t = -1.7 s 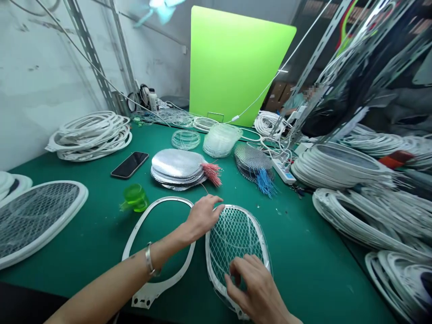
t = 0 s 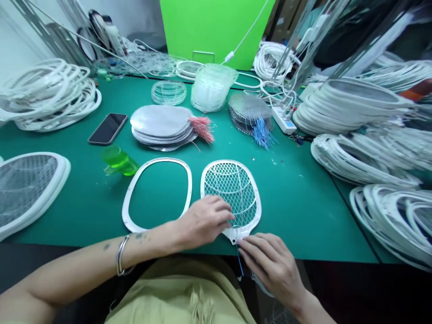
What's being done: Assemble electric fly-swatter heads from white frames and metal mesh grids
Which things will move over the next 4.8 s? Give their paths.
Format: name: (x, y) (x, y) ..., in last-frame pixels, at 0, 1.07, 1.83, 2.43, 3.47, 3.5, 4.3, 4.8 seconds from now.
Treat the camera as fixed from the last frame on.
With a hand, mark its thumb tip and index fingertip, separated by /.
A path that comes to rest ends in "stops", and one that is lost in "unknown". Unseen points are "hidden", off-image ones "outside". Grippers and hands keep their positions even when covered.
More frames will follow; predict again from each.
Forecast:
white swatter frame with mesh: (231, 195) (231, 195) (267, 215) stops
white oval swatter frame: (158, 195) (158, 195) (158, 195) (177, 189) (187, 151) stops
clear plastic spacer grid: (231, 193) (231, 192) (267, 213) stops
left hand: (230, 212)/(232, 212) (229, 242)/(243, 235) (215, 211)/(224, 176) (217, 208)/(223, 181) (256, 104)/(255, 103) (255, 108)/(255, 106) (253, 87)/(252, 93) (253, 84)/(253, 91)
right hand: (248, 247)/(241, 240) (241, 230)/(249, 232) (288, 216)/(292, 229) (254, 101)/(258, 103) (275, 80)/(273, 83) (274, 80)/(272, 83) unknown

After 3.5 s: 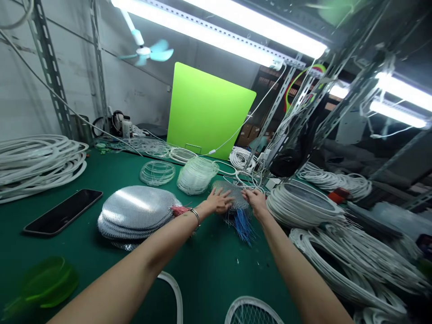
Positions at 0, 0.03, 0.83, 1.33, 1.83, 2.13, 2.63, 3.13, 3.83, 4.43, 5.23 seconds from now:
white oval swatter frame: (152, 306) (152, 306) (152, 306) (152, 306) (152, 306) (152, 306) (152, 306) outside outside outside outside
diamond metal mesh with blue wire: (231, 193) (230, 193) (232, 196) (230, 195) (230, 195) (229, 193) (229, 194) outside outside outside outside
left hand: (235, 200)/(234, 197) (235, 203)/(234, 199) (232, 184)/(231, 187) (231, 182)/(231, 185) (230, 182)/(229, 185) (231, 179)/(230, 182) (236, 202)/(231, 202) outside outside/(112, 323) outside/(88, 314) outside/(160, 313)

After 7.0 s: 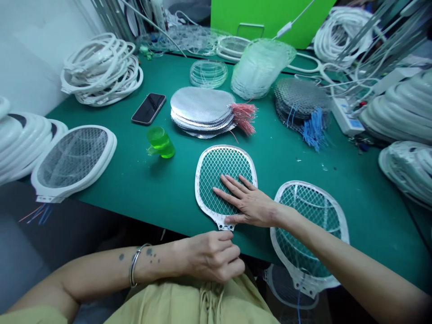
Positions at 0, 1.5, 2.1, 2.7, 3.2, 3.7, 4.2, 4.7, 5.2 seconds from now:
clear plastic spacer grid: hidden (194, 51) (227, 185) stops
left hand: (233, 257)/(228, 264) (214, 199)/(216, 181) (215, 143)/(217, 143) (222, 143)/(222, 146) stops
right hand: (225, 223)/(214, 190) (213, 70)/(222, 75) (239, 205)/(241, 215) (238, 201)/(239, 209) (237, 202)/(237, 209) (235, 192)/(242, 199) (235, 146)/(236, 148) stops

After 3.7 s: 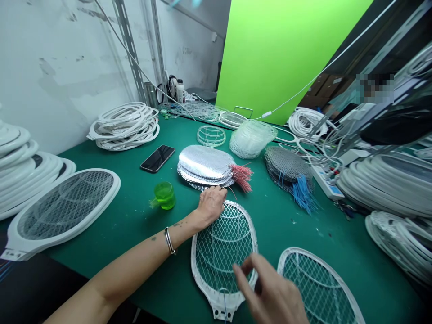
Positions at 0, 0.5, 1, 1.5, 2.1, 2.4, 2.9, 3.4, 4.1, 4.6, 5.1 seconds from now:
left hand: (221, 198)/(224, 200) (222, 198)/(223, 199) (224, 197)/(224, 199) (222, 197)/(225, 200) (222, 197)/(225, 199) (221, 197)/(225, 199) (222, 197)/(225, 200) (223, 198)/(225, 198) (218, 292)/(220, 284) (203, 293)/(215, 299) (207, 295)/(212, 298)
right hand: (236, 261)/(243, 270) (234, 201)/(235, 203) (235, 201)/(235, 203) (232, 199)/(236, 203) (228, 213)/(230, 213) (228, 213)/(231, 216) (228, 213)/(230, 218) (232, 201)/(238, 205) (246, 288)/(244, 283) outside/(223, 320) outside/(222, 320)

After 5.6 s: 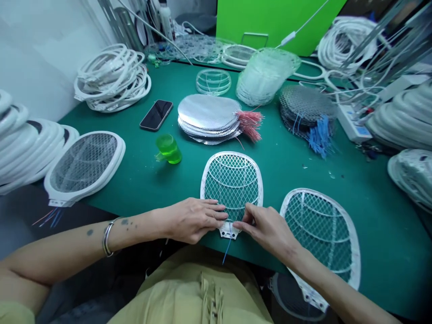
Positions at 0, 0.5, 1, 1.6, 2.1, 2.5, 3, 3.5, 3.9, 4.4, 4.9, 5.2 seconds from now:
white oval swatter frame: (232, 189) (235, 195) (245, 197) (245, 197) (245, 197) (245, 197) (245, 197) (243, 200) (227, 193) (228, 193) (230, 191) (229, 189)
diamond metal mesh with blue wire: (232, 187) (235, 193) (243, 195) (243, 195) (243, 195) (243, 195) hidden hidden hidden hidden hidden hidden
clear plastic spacer grid: (232, 186) (235, 192) (244, 193) (244, 193) (244, 193) (244, 193) hidden hidden hidden hidden hidden hidden
fine silver mesh with red wire: (209, 111) (209, 111) (209, 111) (207, 110) (205, 104) (255, 146) (246, 200) (247, 200) (231, 192) stops
left hand: (212, 229)/(227, 227) (215, 204)/(221, 178) (223, 110)/(218, 102) (221, 116)/(216, 106) (219, 107)/(218, 94) (226, 154)/(247, 148) (223, 214)/(241, 210) (248, 191)/(250, 174) (242, 177)/(246, 164) (244, 181)/(245, 161) stops
right hand: (235, 221)/(248, 224) (241, 225)/(253, 227) (243, 118)/(244, 123) (234, 109)/(241, 106) (234, 82)/(242, 92) (264, 152)/(262, 147) (254, 218)/(253, 214) (251, 217)/(254, 218) (235, 207)/(235, 208) stops

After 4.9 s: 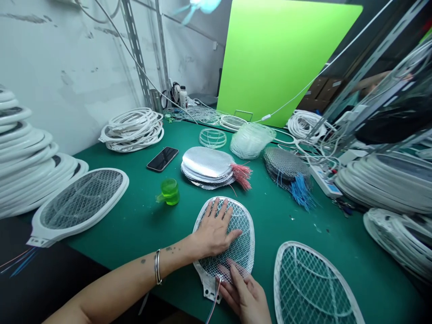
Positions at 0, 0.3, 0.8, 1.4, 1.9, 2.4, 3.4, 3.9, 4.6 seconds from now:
left hand: (240, 232)/(236, 207) (239, 233)/(235, 207) (240, 233)/(234, 209) (235, 235)/(234, 210) (231, 234)/(233, 209) (213, 221)/(219, 201) (202, 308)/(205, 309) (205, 312)/(206, 318) (210, 238)/(218, 227)
right hand: (232, 259)/(230, 261) (230, 259)/(227, 260) (229, 274)/(225, 281) (226, 273)/(230, 239) (212, 272)/(219, 228) (211, 279)/(207, 239) unknown

